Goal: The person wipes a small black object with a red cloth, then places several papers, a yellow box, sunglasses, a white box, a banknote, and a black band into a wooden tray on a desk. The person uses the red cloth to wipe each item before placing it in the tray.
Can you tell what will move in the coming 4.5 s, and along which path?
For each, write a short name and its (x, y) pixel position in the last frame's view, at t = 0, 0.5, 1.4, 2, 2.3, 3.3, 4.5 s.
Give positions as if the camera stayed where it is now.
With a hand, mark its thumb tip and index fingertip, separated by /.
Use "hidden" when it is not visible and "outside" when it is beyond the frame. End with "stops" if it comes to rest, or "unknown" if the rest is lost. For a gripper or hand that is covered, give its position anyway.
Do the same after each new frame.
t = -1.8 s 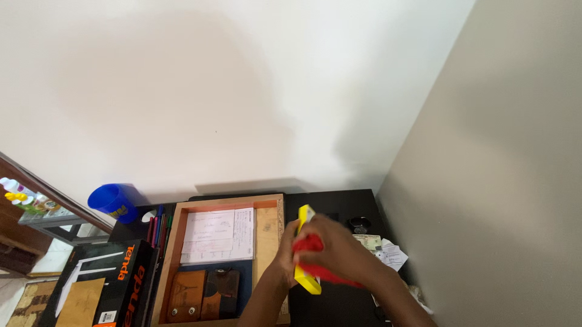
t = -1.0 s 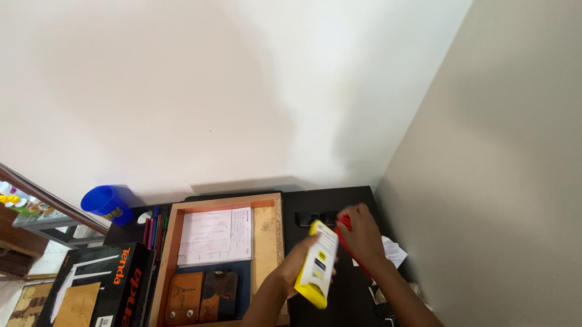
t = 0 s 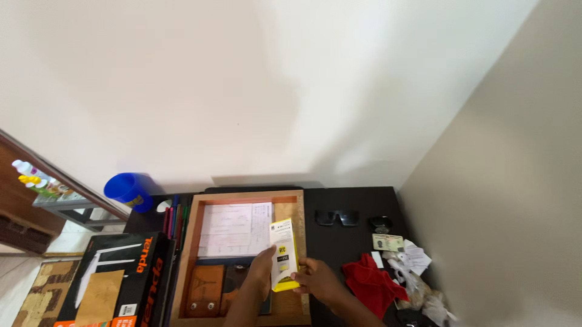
yellow and white box: (284, 254) (286, 232) (290, 226) (291, 224) (291, 225) (287, 228) (287, 228)
left hand: (274, 245)/(282, 249) (278, 259)/(276, 247) (287, 260)/(282, 248) (288, 260)/(282, 249) (287, 259)/(284, 251) (319, 214)/(318, 212) (327, 208)/(312, 210)
right hand: (291, 272)/(294, 266) (290, 247)/(296, 244) (284, 259)/(301, 242) (277, 274)/(287, 246) (279, 278)/(288, 252) (335, 230)/(339, 219) (357, 220)/(359, 210)

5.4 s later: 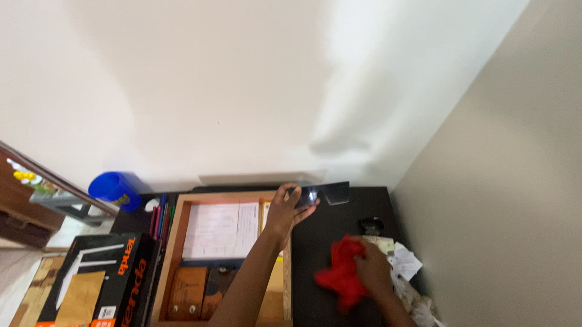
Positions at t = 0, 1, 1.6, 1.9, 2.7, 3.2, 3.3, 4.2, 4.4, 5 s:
red cloth: (344, 271) (251, 197) (248, 207) (257, 213) (300, 243) (281, 235) (260, 235) (321, 249) (299, 252) (303, 244)
black sunglasses: (321, 193) (297, 171) (288, 176) (277, 181) (282, 217) (271, 222) (310, 221) (285, 237) (283, 233) (282, 224)
left hand: (298, 191)/(299, 187) (254, 170)/(279, 175) (242, 178)/(270, 179) (243, 180)/(268, 182) (254, 202)/(277, 207) (260, 208)/(280, 216) (260, 218)/(281, 217) (281, 234)/(291, 225) (284, 226)/(294, 219) (284, 241)/(291, 210)
right hand: (357, 258)/(353, 240) (263, 215)/(258, 184) (262, 218)/(268, 200) (264, 222)/(275, 207) (320, 246)/(322, 204) (307, 240)/(296, 200) (288, 246)/(272, 205) (332, 220)/(341, 217) (311, 228)/(310, 226) (314, 222)/(310, 222)

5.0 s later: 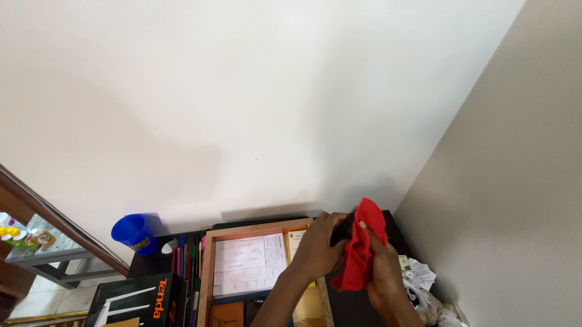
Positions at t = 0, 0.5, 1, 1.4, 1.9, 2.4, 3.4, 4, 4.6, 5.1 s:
red cloth: (361, 245) (367, 248) (358, 259) (358, 279) (362, 259) (326, 262) (359, 253) (358, 251) (341, 239) (343, 237)
black sunglasses: (342, 231) (330, 232) (310, 224) (307, 224) (327, 246) (329, 224) (319, 234) (323, 237) (327, 265) (325, 256)
left hand: (348, 243)/(346, 218) (332, 229)/(331, 213) (315, 218)/(323, 214) (312, 217)/(323, 210) (333, 228)/(343, 240) (314, 217)/(341, 231) (308, 208)/(338, 221) (313, 210)/(341, 226) (326, 222)/(343, 250) (322, 220)/(334, 245)
right hand: (368, 226)/(358, 229) (378, 222)/(372, 225) (356, 251)/(351, 232) (356, 278)/(339, 253) (356, 260)/(352, 207) (325, 264)/(327, 255) (360, 241)/(356, 235) (364, 242)/(366, 229) (347, 255)/(344, 230) (342, 261)/(342, 225)

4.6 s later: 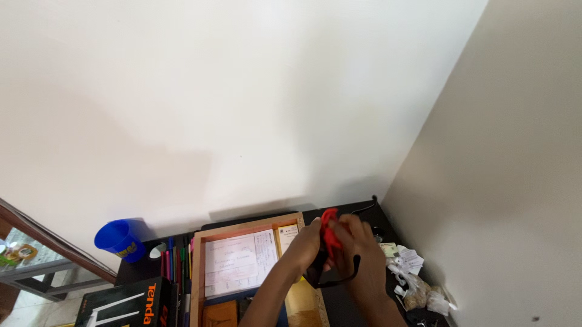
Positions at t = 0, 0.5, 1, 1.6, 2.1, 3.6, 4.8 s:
red cloth: (330, 232) (332, 230) (323, 236) (328, 249) (344, 226) (334, 253) (341, 291)
black sunglasses: (319, 259) (316, 250) (311, 261) (316, 278) (322, 256) (284, 229) (317, 232)
left hand: (316, 216)/(334, 243) (312, 214)/(325, 238) (307, 210)/(329, 238) (313, 219)/(325, 234) (314, 222)/(332, 249) (272, 213)/(290, 224) (289, 209)/(328, 212)
right hand: (337, 247)/(333, 222) (333, 253)/(330, 218) (321, 251)/(320, 234) (319, 251)/(324, 234) (340, 226)/(349, 213) (337, 233)/(336, 238) (332, 249)/(335, 269)

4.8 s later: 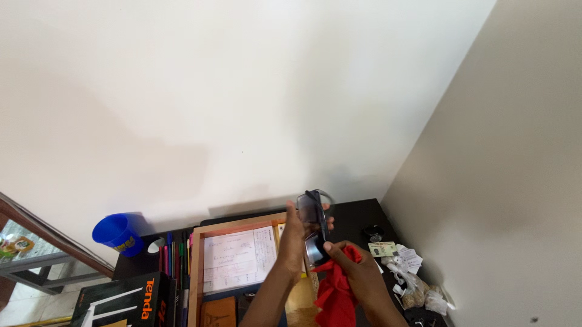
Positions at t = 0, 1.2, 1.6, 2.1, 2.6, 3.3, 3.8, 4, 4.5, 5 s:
red cloth: (336, 287) (334, 299) (313, 296) (267, 294) (251, 277) (248, 277) (309, 260) (347, 265) (362, 262) (368, 251)
black sunglasses: (314, 227) (303, 242) (274, 249) (230, 258) (222, 238) stops
white paper slip: (409, 258) (409, 258) (409, 258) (409, 258) (409, 258) (409, 258) (409, 258) (409, 258) (409, 258) (390, 245)
left hand: (286, 204)/(325, 208) (309, 242)/(303, 243) (287, 256)/(268, 256) (246, 254)/(246, 257) (240, 244)/(239, 246) (230, 242)/(231, 237) (282, 237)/(283, 234) (310, 241)/(313, 238) (360, 251)/(359, 257) (364, 237)/(359, 241)
right hand: (329, 245)/(331, 264) (324, 265)/(322, 268) (298, 266)/(302, 263) (254, 274)/(260, 259) (241, 251)/(249, 240) (245, 248)/(251, 237) (332, 240)/(324, 235) (376, 250)/(369, 248) (380, 241)/(372, 247) (398, 250)/(397, 245)

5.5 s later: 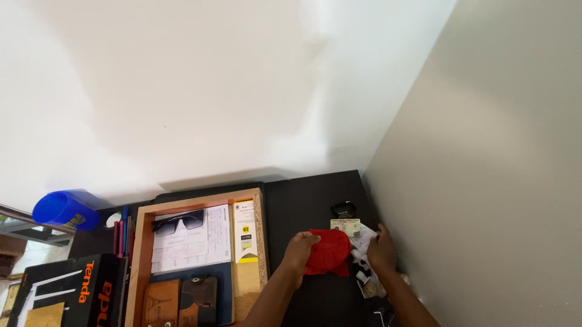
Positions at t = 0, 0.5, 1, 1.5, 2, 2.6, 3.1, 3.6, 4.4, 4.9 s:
red cloth: (327, 253) (323, 253) (318, 257) (314, 259) (306, 272) (318, 237) (246, 234) (259, 238) (273, 236) (269, 285)
small white box with hang tab: hidden hidden hidden (361, 234) (296, 226) (279, 238) (267, 248) (275, 246) (270, 243) (254, 213)
white paper slip: (364, 240) (352, 243) (342, 252) stops
left hand: (317, 237)/(317, 241) (309, 239)/(310, 241) (303, 241)/(303, 245) (302, 242)/(301, 243) (303, 227)/(317, 222) (287, 254)/(290, 238) (287, 252)/(297, 241) (282, 259)/(297, 238) (279, 257)/(288, 240) (257, 214)/(254, 201)
right hand: (373, 236)/(381, 225) (365, 242)/(359, 238) (340, 251)/(352, 232) (355, 253)/(380, 227) (321, 249)/(329, 222) (333, 237)/(340, 227) (241, 254)/(245, 239) (254, 250)/(259, 240) (263, 234)/(275, 226) (267, 264)/(276, 255)

